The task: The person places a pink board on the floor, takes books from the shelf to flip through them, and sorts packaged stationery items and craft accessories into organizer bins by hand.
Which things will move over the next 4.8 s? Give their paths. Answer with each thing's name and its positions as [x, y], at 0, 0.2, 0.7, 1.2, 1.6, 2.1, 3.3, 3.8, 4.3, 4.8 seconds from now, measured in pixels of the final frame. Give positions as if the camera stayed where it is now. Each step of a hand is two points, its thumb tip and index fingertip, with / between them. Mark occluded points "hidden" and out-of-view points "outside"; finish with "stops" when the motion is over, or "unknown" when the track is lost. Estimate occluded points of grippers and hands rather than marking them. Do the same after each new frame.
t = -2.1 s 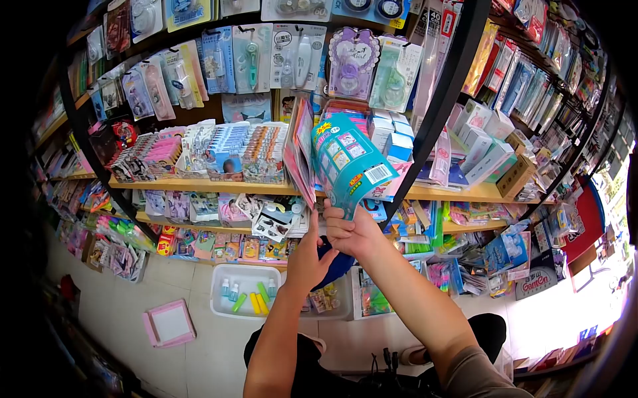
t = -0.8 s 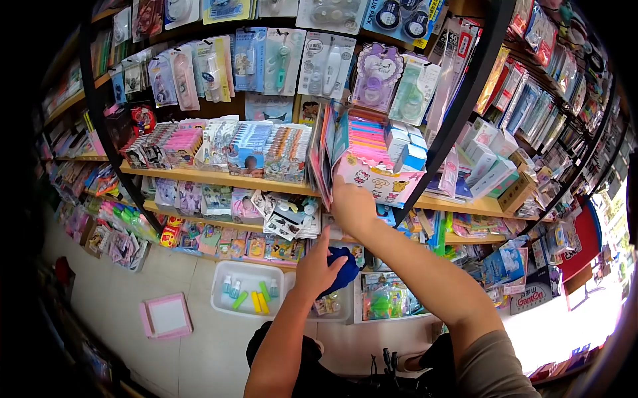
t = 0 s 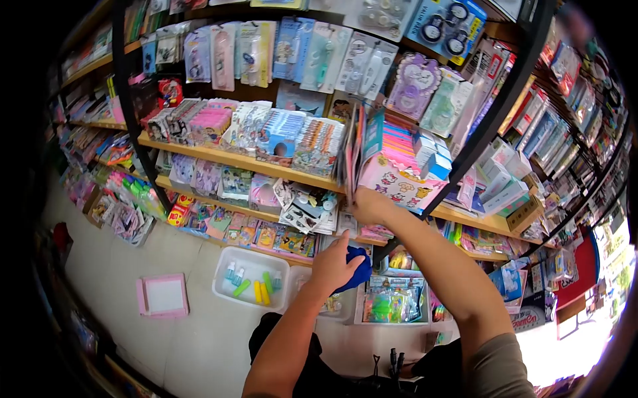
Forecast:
stack of thin pink booklets: [352, 151] [352, 146] [361, 151] [358, 147] [362, 146] [367, 155] stops
dark blue cloth: [355, 269] [356, 268] [357, 272] [358, 274] [357, 280] [363, 289] [401, 341] [399, 338] [458, 346] [498, 321]
left hand: [360, 259]/[346, 231] [360, 257]/[347, 232] [360, 261]/[348, 237] [363, 263]/[351, 240] [364, 270]/[353, 247] [363, 265]/[356, 267] [379, 326]/[380, 327] [390, 319]/[395, 316] [410, 351]/[409, 346] [283, 318]/[283, 321]
right hand: [348, 206]/[362, 209] [338, 179]/[360, 198] [356, 175]/[351, 202] [357, 159]/[370, 178] [357, 167]/[367, 189] [374, 248]/[382, 245] [424, 347]/[422, 347] [425, 345]/[422, 343] [473, 340]/[465, 332] [507, 316]/[505, 307]

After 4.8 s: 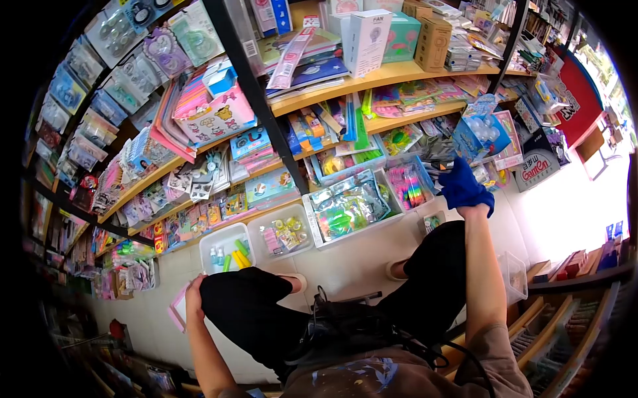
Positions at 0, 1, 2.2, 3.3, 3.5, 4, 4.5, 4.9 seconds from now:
dark blue cloth: [465, 188] [430, 176] [476, 171] [452, 164] [443, 166] [435, 171] [426, 169] [427, 173]
bright green multicolored packet: [340, 219] [346, 214] [384, 188] [397, 146] stops
left hand: [201, 276]/[208, 278] [341, 226]/[333, 211] [387, 196]/[383, 191] [320, 225]/[319, 228] [321, 221]/[317, 223] [321, 214]/[307, 206] [327, 203]/[321, 206] [341, 220]/[326, 210]
right hand: [475, 177]/[463, 166] [443, 167]/[435, 165] [490, 168]/[486, 161] [467, 159]/[461, 154] [459, 160]/[451, 155] [452, 163]/[442, 158] [440, 161]/[434, 157] [441, 164]/[434, 161]

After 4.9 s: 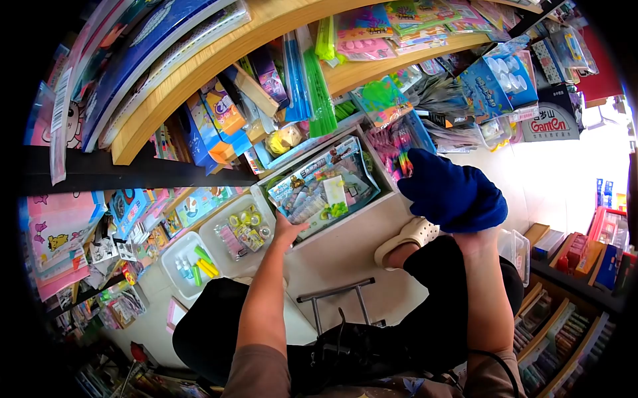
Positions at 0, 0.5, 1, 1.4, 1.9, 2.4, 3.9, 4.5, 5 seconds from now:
dark blue cloth: [453, 193] [446, 193] [430, 200] [420, 213] [405, 241] [369, 268] [345, 271] [337, 265] [351, 267]
large blue-edged pouch of packets: [323, 187] [318, 189] [305, 207] [289, 217] stops
white avocado-print stationery packet: hidden hidden [299, 228] [285, 235] [289, 230] stops
left hand: [309, 223]/[286, 207] [306, 215]/[302, 213] [288, 229]/[287, 223] [276, 238]/[273, 233] [258, 237]/[256, 242] [255, 237]/[248, 242] [243, 250]/[236, 254] [255, 245]/[251, 245] [248, 249]/[250, 252]
right hand: [480, 181]/[468, 171] [477, 181]/[460, 169] [464, 187]/[446, 175] [455, 203]/[435, 190] [442, 233]/[422, 218] [398, 259]/[382, 241] [364, 255]/[344, 240] [381, 251]/[341, 236] [381, 256]/[360, 239]

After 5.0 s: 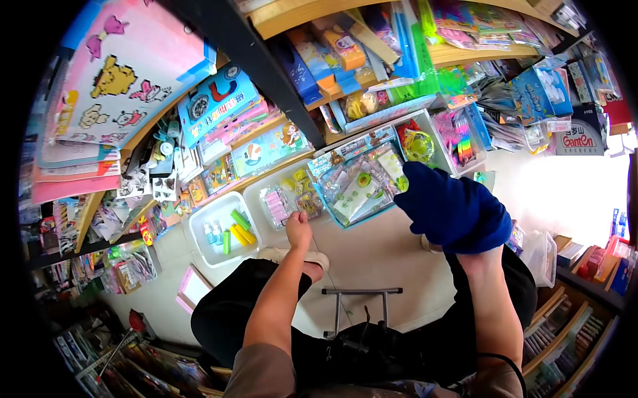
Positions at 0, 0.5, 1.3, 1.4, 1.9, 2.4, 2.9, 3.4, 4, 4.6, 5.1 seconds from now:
dark blue cloth: [455, 210] [494, 232] [467, 243] [437, 261] [389, 277] [350, 311] [316, 346] [400, 291] [461, 249] [447, 248] [401, 268]
white avocado-print stationery packet: [356, 194] [355, 186] [378, 213] [378, 221] [355, 264] [328, 262] [287, 253] [277, 208] stops
clear stationery packet with dark print: hidden hidden hidden hidden hidden hidden hidden [346, 228] [355, 200] [360, 189] [402, 270]
left hand: [304, 211]/[305, 216] [363, 213]/[350, 191] [388, 248]/[391, 236] [393, 257]/[402, 244] [363, 293]/[363, 269] [319, 313]/[303, 292] [273, 279]/[274, 277] [261, 241]/[250, 235] [364, 224]/[355, 209] [351, 208]/[342, 203] [392, 252]/[403, 242]
right hand: [485, 196]/[464, 182] [517, 221]/[506, 211] [482, 230]/[462, 224] [423, 271]/[419, 253] [374, 286]/[378, 273] [341, 288]/[329, 290] [310, 342]/[308, 338] [398, 272]/[387, 275] [477, 216]/[456, 220] [455, 218]/[444, 229] [391, 272]/[394, 255]

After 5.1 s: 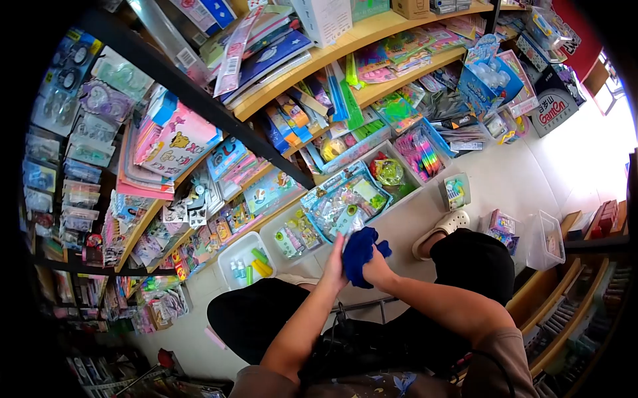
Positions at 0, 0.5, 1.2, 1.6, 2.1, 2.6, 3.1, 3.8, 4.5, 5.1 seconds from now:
dark blue cloth: [362, 255] [389, 222] [346, 284] [350, 271] [352, 271] [359, 258] [359, 253] [384, 237] [352, 252] [349, 272]
clear stationery packet with dark print: [344, 242] [362, 265] [327, 251] [281, 249] [288, 240] [288, 240] [288, 240] [288, 240] [288, 240] hidden
pale green stationery packet: [349, 216] [349, 216] [349, 216] [349, 216] [349, 216] [348, 218] [348, 222] [370, 259] [341, 256] [287, 235]
left hand: [341, 235]/[356, 232] [356, 260]/[359, 249] [321, 253]/[334, 258] [274, 256]/[279, 263] [345, 233]/[335, 220] [341, 233]/[335, 224] [344, 238]/[342, 231] [362, 261]/[356, 244] [328, 239]/[342, 237] [293, 245]/[283, 243]
right hand: [353, 258]/[355, 245] [385, 211]/[382, 210] [336, 286]/[336, 287] [342, 271]/[343, 273] [347, 264]/[346, 269] [353, 250]/[353, 257] [354, 240]/[353, 249] [380, 222]/[380, 227] [343, 260]/[342, 259] [345, 278]/[353, 279]

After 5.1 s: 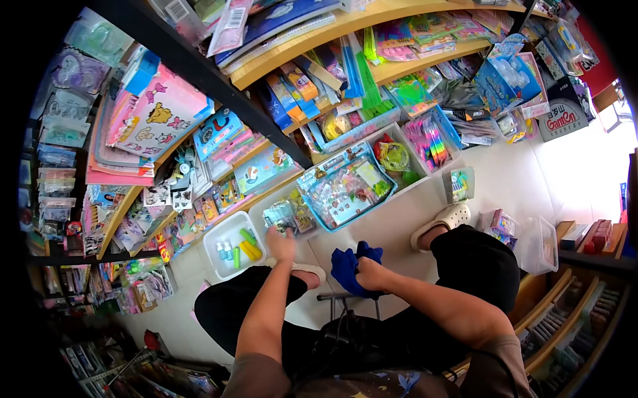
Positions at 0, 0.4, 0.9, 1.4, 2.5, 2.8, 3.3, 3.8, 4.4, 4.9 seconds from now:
dark blue cloth: [353, 269] [353, 265] [367, 252] [377, 230] [375, 232] [339, 242] [347, 267] [349, 261] [346, 261] [343, 261]
light blue and white stationery packet: [328, 197] [328, 197] [330, 195] [329, 212] [351, 254] [354, 271] [280, 244] [272, 222] [271, 215] [272, 231]
left hand: [288, 231]/[277, 228] [352, 215]/[347, 198] [336, 205]/[331, 197] [330, 217]/[327, 210] [351, 241]/[346, 235] [334, 243]/[335, 238] [267, 237]/[269, 235] [296, 219]/[296, 213] [292, 217]/[290, 210] [267, 225]/[262, 208]
right hand: [349, 276]/[356, 276] [351, 265]/[359, 270] [361, 245]/[360, 252] [379, 207]/[373, 212] [371, 212]/[366, 217] [340, 246]/[341, 238] [348, 262]/[350, 259] [352, 265]/[354, 260] [347, 268]/[348, 264] [345, 268]/[345, 262]

